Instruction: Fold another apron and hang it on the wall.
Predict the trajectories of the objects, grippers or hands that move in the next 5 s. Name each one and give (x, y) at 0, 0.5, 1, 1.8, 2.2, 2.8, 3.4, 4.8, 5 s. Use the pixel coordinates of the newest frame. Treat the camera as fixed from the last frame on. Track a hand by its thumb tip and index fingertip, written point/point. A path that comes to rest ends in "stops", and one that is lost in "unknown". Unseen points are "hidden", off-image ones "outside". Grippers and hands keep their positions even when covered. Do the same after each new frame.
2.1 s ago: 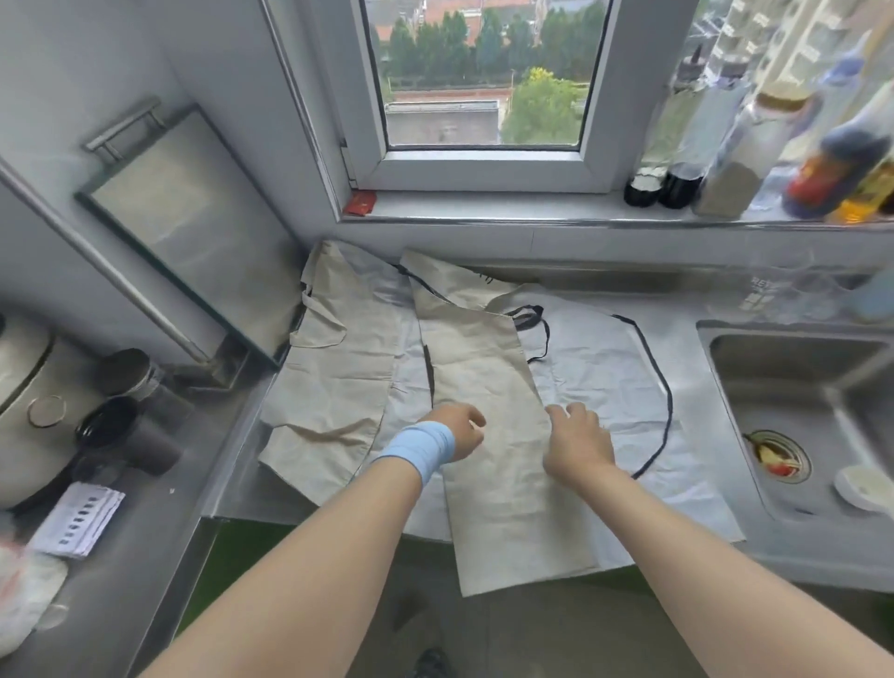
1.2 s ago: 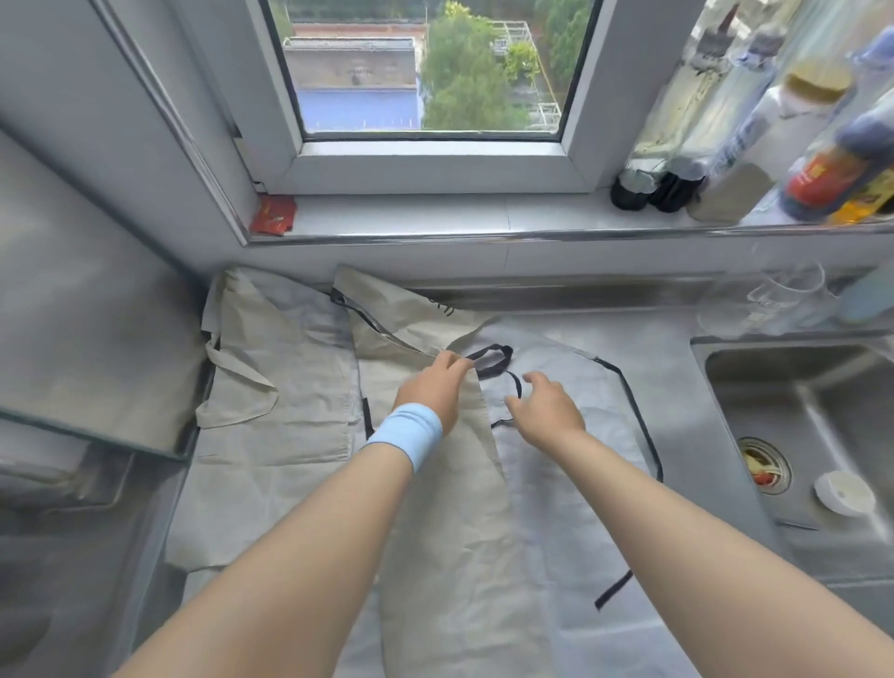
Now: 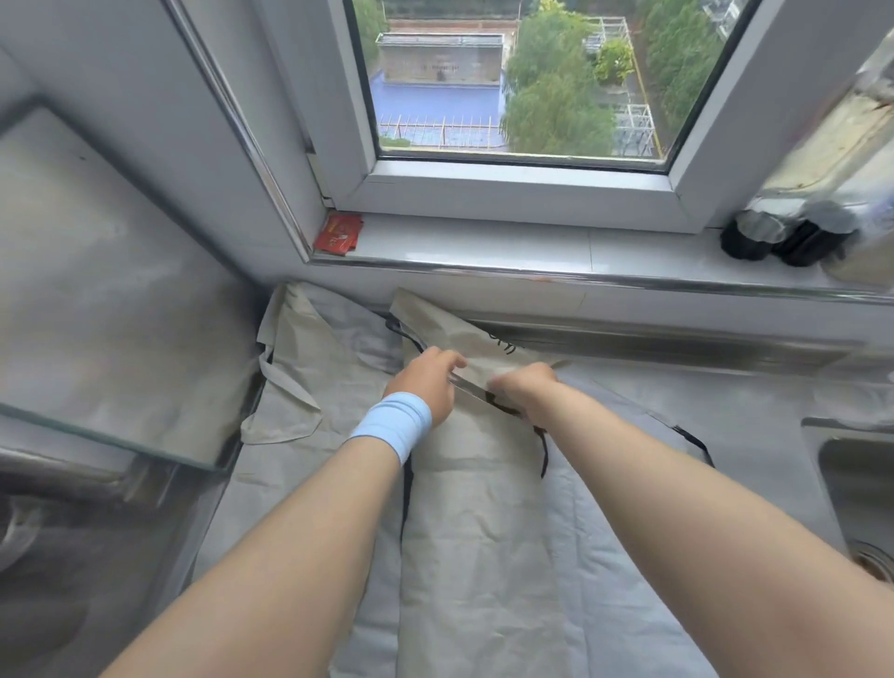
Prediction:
beige apron with black straps and pocket: (514, 517) (516, 471) (514, 465) (515, 477) (539, 517) (576, 551) (582, 562) (532, 581) (526, 538)
left hand: (442, 380)/(462, 363) (434, 285)/(445, 285) (542, 300)/(528, 289) (414, 262)/(416, 209) (501, 478)/(495, 426) (547, 506)/(544, 450) (645, 651)/(617, 589) (485, 569)/(479, 585) (498, 460)/(493, 437)
right hand: (485, 384)/(502, 390) (509, 278)/(503, 300) (511, 213)/(491, 204) (515, 257)/(511, 263) (511, 475)/(522, 413) (627, 507)/(611, 464) (726, 653)/(786, 635) (577, 550)/(545, 533) (575, 455)/(548, 446)

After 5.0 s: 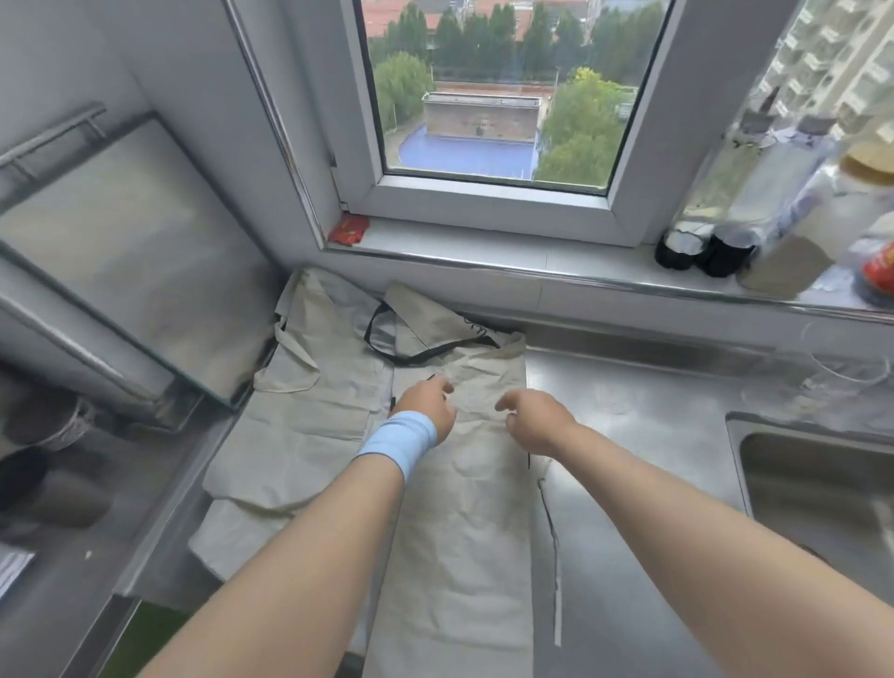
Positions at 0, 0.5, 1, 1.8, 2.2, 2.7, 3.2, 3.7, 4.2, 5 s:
beige apron with black straps and pocket: (468, 475) (461, 452) (454, 463) (446, 494) (448, 526) (462, 604) (467, 492) (470, 486) (467, 473) (466, 435)
left hand: (449, 406)/(449, 392) (430, 380)/(429, 381) (406, 406)/(411, 396) (419, 610)/(423, 591) outside/(438, 643) (415, 669)/(416, 664) (407, 456)/(423, 426) (417, 418)/(428, 400) (410, 342)/(418, 344) (450, 270)/(455, 266)
right hand: (515, 412)/(497, 407) (494, 375)/(473, 359) (452, 431)/(447, 410) (447, 670)/(439, 577) outside/(467, 632) (530, 658)/(526, 664) (508, 456)/(501, 446) (496, 401)/(485, 393) (497, 299)/(488, 323) (461, 246)/(451, 244)

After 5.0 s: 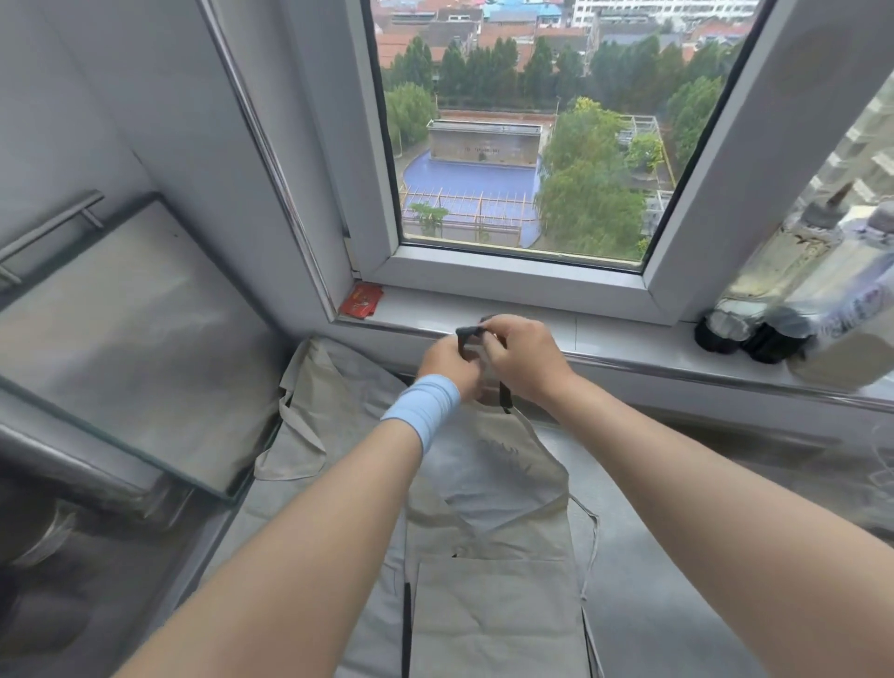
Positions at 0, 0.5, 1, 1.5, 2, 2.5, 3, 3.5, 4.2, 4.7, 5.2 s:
beige apron with black straps and pocket: (496, 559) (495, 561) (509, 556) (517, 543) (517, 537) (509, 553) (493, 557) (494, 580) outside (474, 608) (474, 573)
left hand: (475, 360)/(479, 351) (475, 470)/(492, 458) (542, 447)/(537, 458) (544, 445)/(538, 451) (525, 413)/(525, 405) (480, 501)/(488, 496) (471, 634)/(491, 615) outside outside (418, 527)/(411, 534) (420, 500)/(427, 476)
right hand: (488, 336)/(475, 331) (535, 471)/(516, 442) (583, 469)/(569, 473) (553, 472)/(554, 479) (565, 465)/(583, 496) (545, 509)/(527, 475) outside/(528, 643) outside outside (504, 535)/(509, 540) (531, 501)/(509, 479)

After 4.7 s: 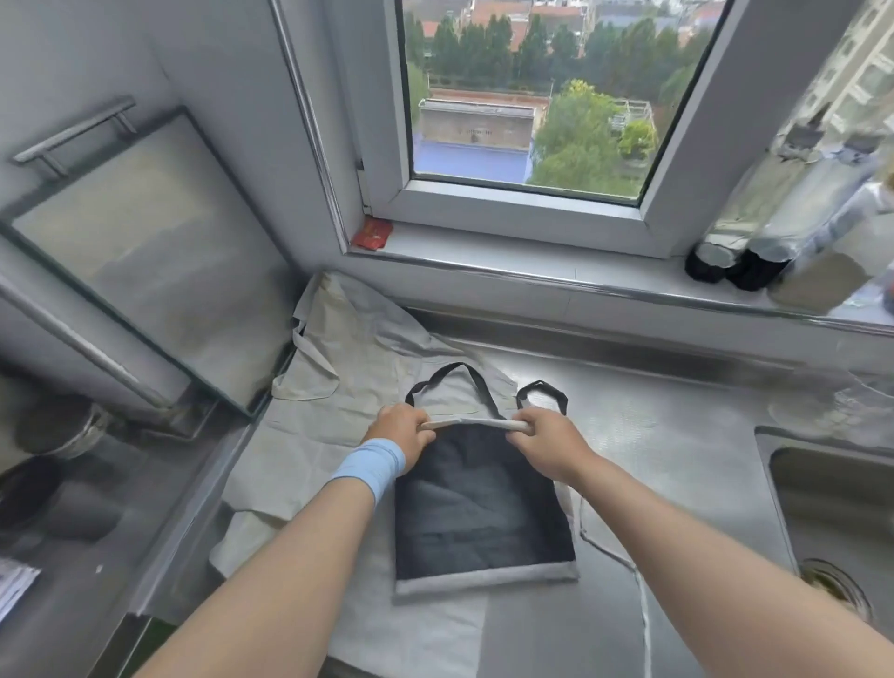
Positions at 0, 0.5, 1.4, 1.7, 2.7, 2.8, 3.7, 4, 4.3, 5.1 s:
beige apron with black straps and pocket: (482, 496) (480, 476) (481, 480) (479, 479) (480, 472) (479, 469) (479, 465) (476, 462) (475, 460) (487, 435)
left hand: (430, 431)/(424, 437) (429, 415)/(435, 395) (468, 511)/(464, 471) (464, 528)/(462, 486) (433, 459)/(413, 467) (434, 454)/(418, 447) (452, 462)/(457, 428) (420, 473)/(436, 458) (451, 491)/(440, 457) (456, 432)/(463, 435)
right hand: (510, 434)/(514, 439) (532, 414)/(512, 398) (501, 475)/(503, 438) (490, 557)/(483, 504) (520, 447)/(532, 446) (521, 442)/(533, 441) (504, 461)/(500, 421) (517, 469)/(502, 440) (511, 498)/(509, 475) (513, 416)/(516, 414)

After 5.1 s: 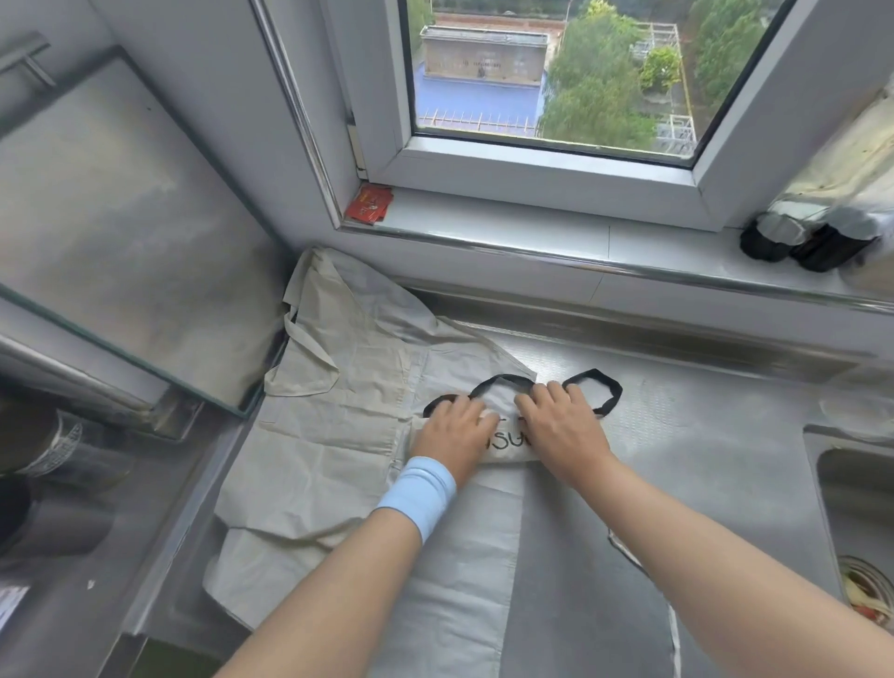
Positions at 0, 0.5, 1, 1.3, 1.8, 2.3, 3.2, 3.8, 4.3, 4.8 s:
beige apron with black straps and pocket: (503, 439) (496, 439) (492, 441) (491, 433) (502, 420) (502, 423) (461, 406) (383, 486) (338, 638) outside
left hand: (469, 437)/(475, 439) (466, 459)/(475, 427) (469, 461)/(465, 431) (454, 428)/(450, 418) (478, 436)/(488, 439) (489, 453)/(498, 411) (437, 447)/(449, 440) (394, 590)/(411, 548) outside/(425, 498) outside
right hand: (531, 417)/(535, 414) (525, 434)/(510, 400) (523, 465)/(529, 446) (527, 421)/(533, 423) (510, 414)/(497, 404) (517, 445)/(523, 423) (508, 392)/(493, 369) (453, 433)/(426, 382) (351, 534)/(323, 537) outside/(184, 590)

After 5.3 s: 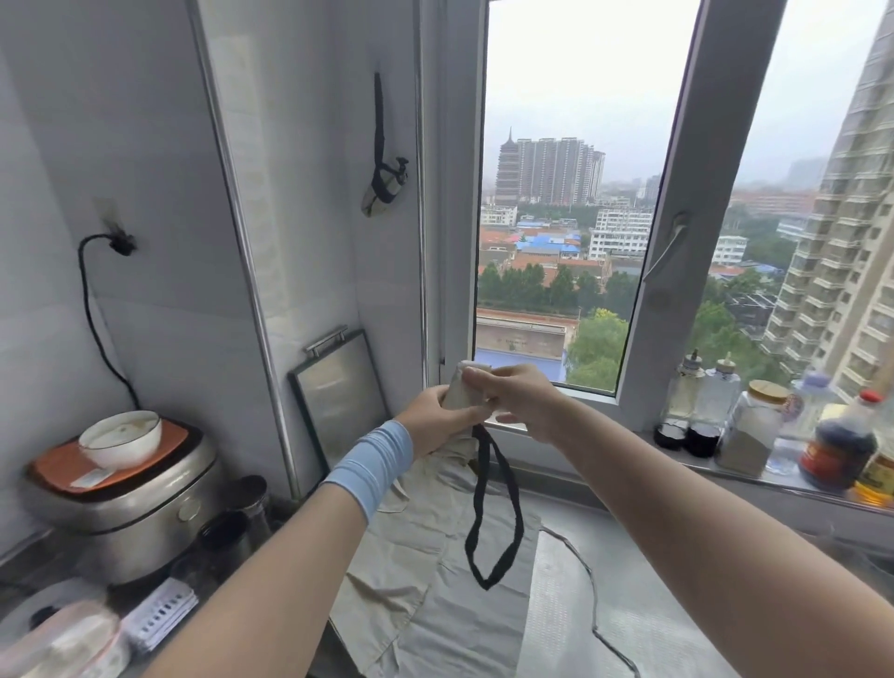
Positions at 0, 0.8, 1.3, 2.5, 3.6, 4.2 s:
beige apron with black straps and pocket: (465, 398) (449, 390) (455, 488) (488, 518) (474, 587) (477, 586)
left hand: (491, 409)/(480, 406) (470, 417)/(478, 409) (454, 515)/(447, 497) (466, 543)/(480, 520) (462, 595)/(474, 602) (475, 586)/(477, 589)
right hand: (465, 369)/(467, 385) (461, 436)/(459, 452) (488, 428)/(503, 443) (497, 532)/(497, 528) (488, 592)/(482, 583) (489, 584)/(487, 568)

